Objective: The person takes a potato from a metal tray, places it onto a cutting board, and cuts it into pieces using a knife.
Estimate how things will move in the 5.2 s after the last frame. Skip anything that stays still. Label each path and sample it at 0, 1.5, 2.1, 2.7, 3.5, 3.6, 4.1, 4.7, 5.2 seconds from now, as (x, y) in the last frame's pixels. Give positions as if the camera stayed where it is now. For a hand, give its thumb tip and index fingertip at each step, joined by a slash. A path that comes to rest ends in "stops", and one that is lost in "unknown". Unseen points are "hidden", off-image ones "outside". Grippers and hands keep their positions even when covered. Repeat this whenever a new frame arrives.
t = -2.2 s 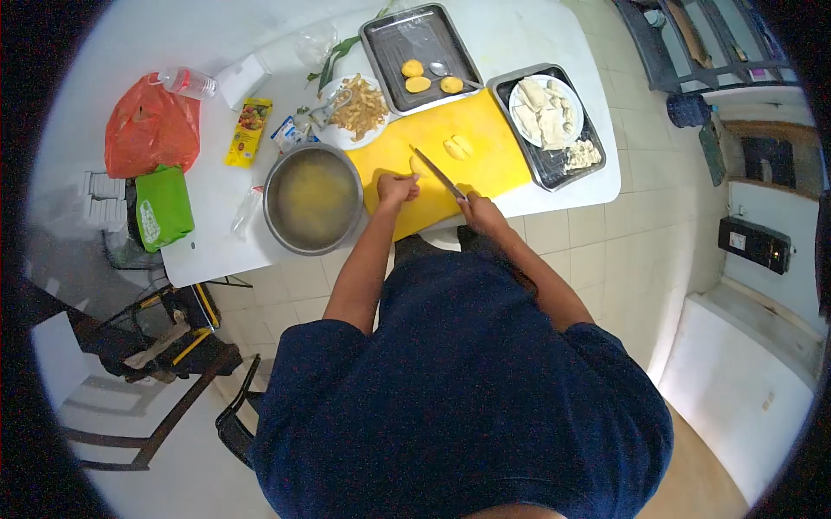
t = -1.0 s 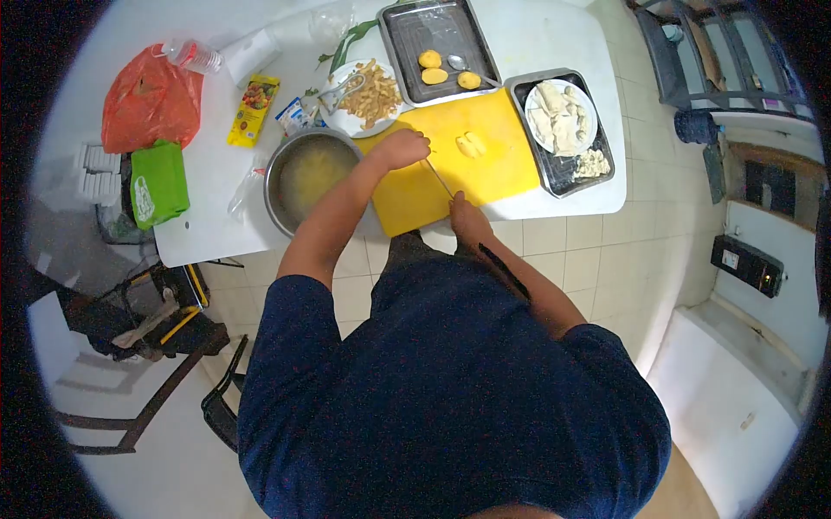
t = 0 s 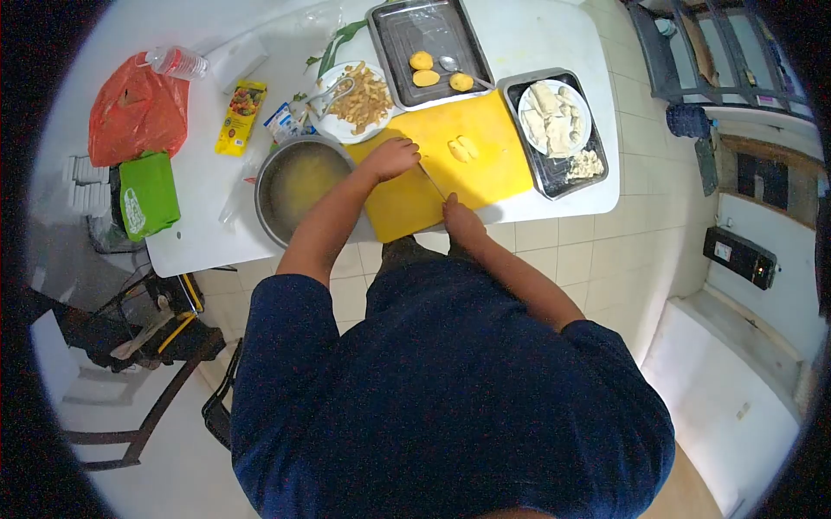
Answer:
kitchen knife: (432, 180) (444, 175) (476, 166) (470, 167) (461, 174) (462, 174) (452, 178) (444, 182) (444, 182)
left hand: (408, 164)/(408, 160) (418, 159)/(426, 155) (416, 177)/(422, 166) (419, 165)/(414, 170) (419, 169)/(412, 163) (416, 169)/(410, 165) (417, 173)/(407, 170) (415, 171)/(409, 175) (429, 177)/(424, 179)
right hand: (445, 208)/(453, 205) (460, 191)/(470, 191) (491, 191)/(500, 196) (483, 194)/(489, 201) (475, 201)/(482, 205) (476, 201)/(482, 205) (468, 203)/(476, 208) (460, 207)/(465, 202) (460, 206)/(464, 201)

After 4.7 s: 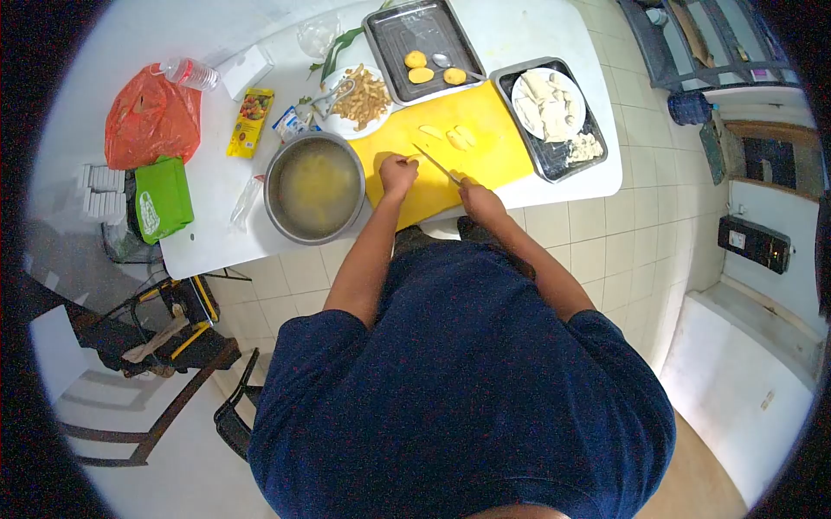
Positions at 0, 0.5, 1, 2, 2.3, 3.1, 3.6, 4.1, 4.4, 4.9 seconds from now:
kitchen knife: (443, 169) (444, 169) (446, 171) (463, 161) (452, 162) (437, 156) stops
peeled potato chunk: (414, 160) (425, 165) (421, 161) (422, 143) (424, 144) hidden hidden hidden hidden (421, 133)
left hand: (416, 161)/(410, 166) (429, 166)/(424, 169) (431, 170)/(423, 165) (420, 155)/(413, 146) (425, 151)/(420, 148) (416, 135)/(419, 136) (419, 137)/(419, 138) (418, 143)/(418, 143) (418, 143)/(419, 142) (423, 138)/(420, 130)

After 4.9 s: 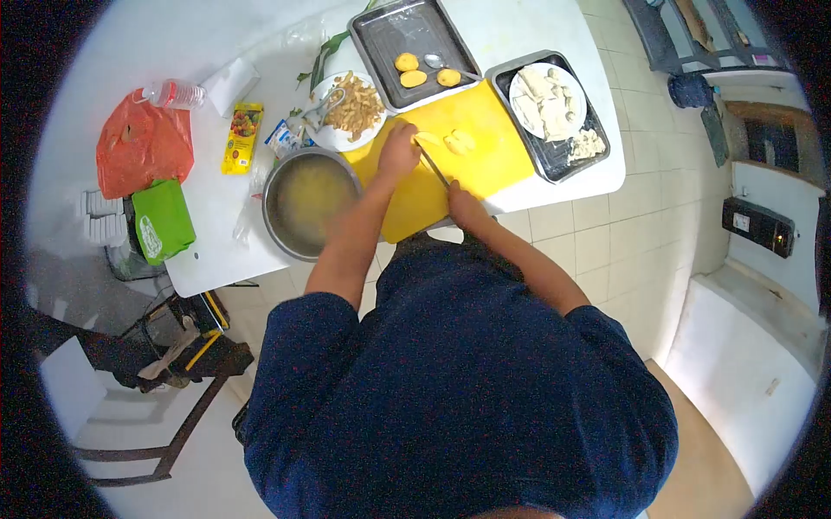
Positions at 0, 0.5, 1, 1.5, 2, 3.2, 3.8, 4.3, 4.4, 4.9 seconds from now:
kitchen knife: (434, 167) (436, 172) (457, 164) (440, 177) (437, 179) (440, 184) (444, 185) (442, 179) stops
peeled potato chunk: (417, 141) (421, 159) stops
left hand: (420, 147)/(416, 138) (426, 159)/(418, 154) (421, 166)/(417, 160) stops
right hand: (451, 194)/(456, 191) (451, 200)/(457, 195) (469, 196)/(476, 193) (456, 201)/(463, 199) (453, 202)/(457, 200) (459, 214)/(463, 210) (464, 215)/(468, 211) (463, 206)/(468, 205) stops

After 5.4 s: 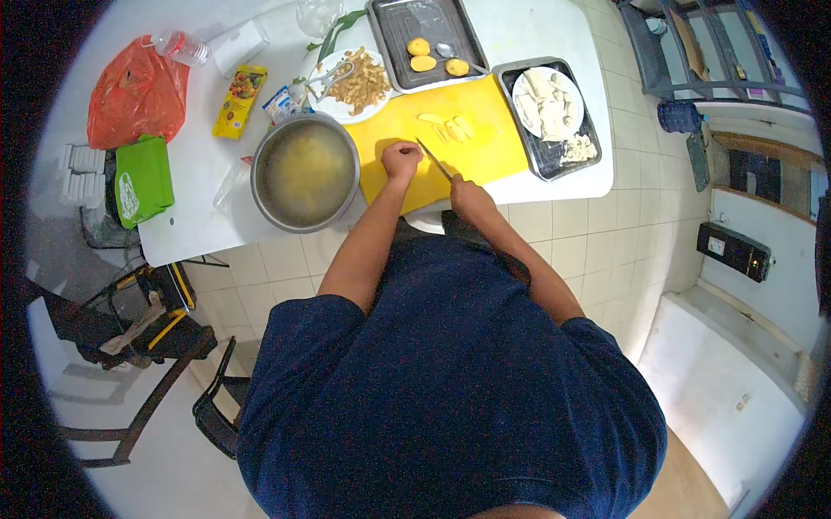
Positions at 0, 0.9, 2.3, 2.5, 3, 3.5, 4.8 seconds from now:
kitchen knife: (439, 163) (432, 164) (477, 152) (484, 154) (489, 162) (478, 162) (453, 145)
peeled potato chunk: (422, 148) hidden (435, 131) (451, 129) (455, 128) (446, 139) (425, 137)
left hand: (416, 150)/(417, 147) (412, 145)/(414, 145) (434, 131)/(432, 123) (446, 133)/(451, 126) (441, 133)/(445, 132) (441, 145)/(442, 135) (434, 141)/(426, 137)
right hand: (456, 187)/(461, 188) (451, 197)/(453, 195) (493, 185)/(495, 183) (500, 185)/(504, 185) (503, 194)/(508, 195) (493, 192)/(499, 192) (465, 172)/(469, 175)

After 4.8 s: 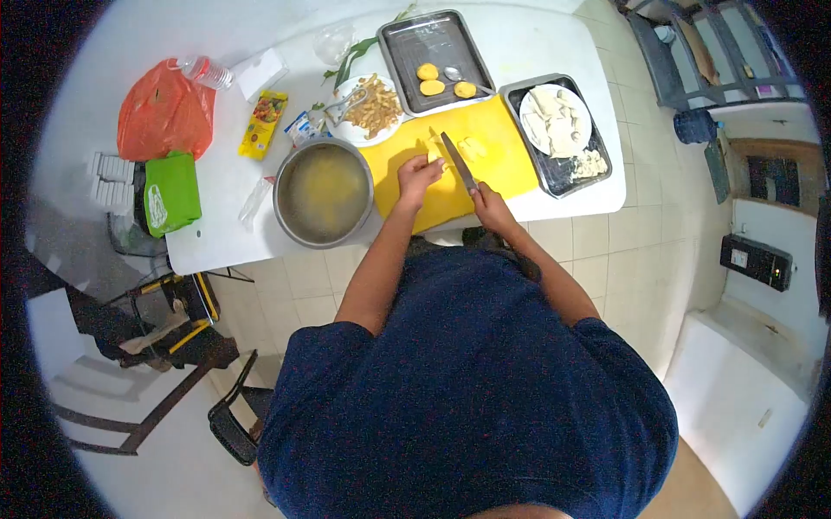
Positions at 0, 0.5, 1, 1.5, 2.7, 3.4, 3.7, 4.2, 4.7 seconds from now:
kitchen knife: (461, 165) (460, 175) (447, 185) (444, 182) (454, 172) (446, 184) stops
peeled potato chunk: (434, 158) (421, 169) (422, 172) (420, 171) (422, 171) (420, 171) (422, 169) stops
left hand: (442, 161)/(435, 158) (431, 173)/(423, 174) (421, 174)/(421, 175) (421, 174)/(417, 174) (420, 169)/(418, 163) (420, 176)/(417, 173) (423, 176)/(417, 178) (426, 174)/(426, 177) (424, 170)/(421, 170)
right hand: (473, 191)/(477, 193) (476, 200)/(481, 200) (464, 207)/(469, 207) (463, 203)/(468, 204) (470, 197)/(476, 197) (462, 204)/(469, 205) stops

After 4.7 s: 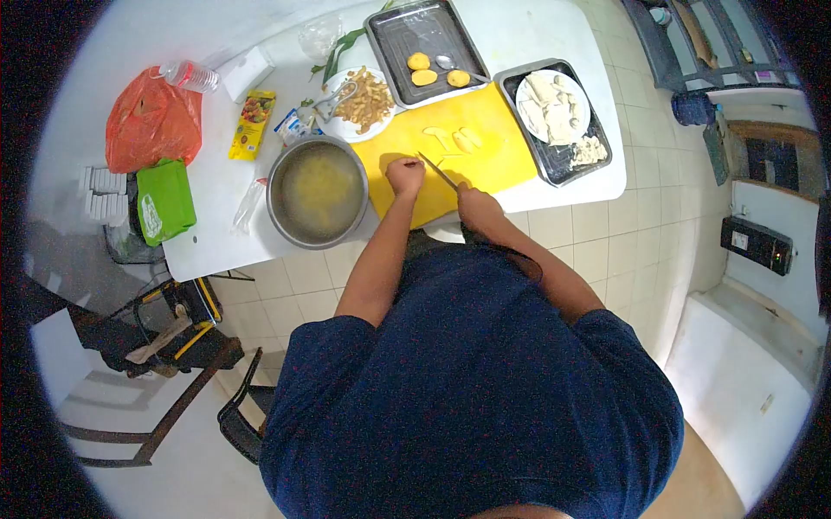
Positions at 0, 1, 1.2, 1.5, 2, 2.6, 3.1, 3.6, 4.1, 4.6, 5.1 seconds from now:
kitchen knife: (443, 175) (439, 174) (442, 177) (445, 182) (445, 179) (437, 173) (449, 166) (468, 153) (441, 174) stops
right hand: (464, 199)/(467, 197) (456, 195)/(459, 197) (461, 202)/(462, 199) (465, 206)/(467, 204) (459, 198)/(461, 197) (455, 196)/(459, 194) (469, 193)/(472, 190) (480, 176)/(484, 178) (460, 192)/(465, 194) stops

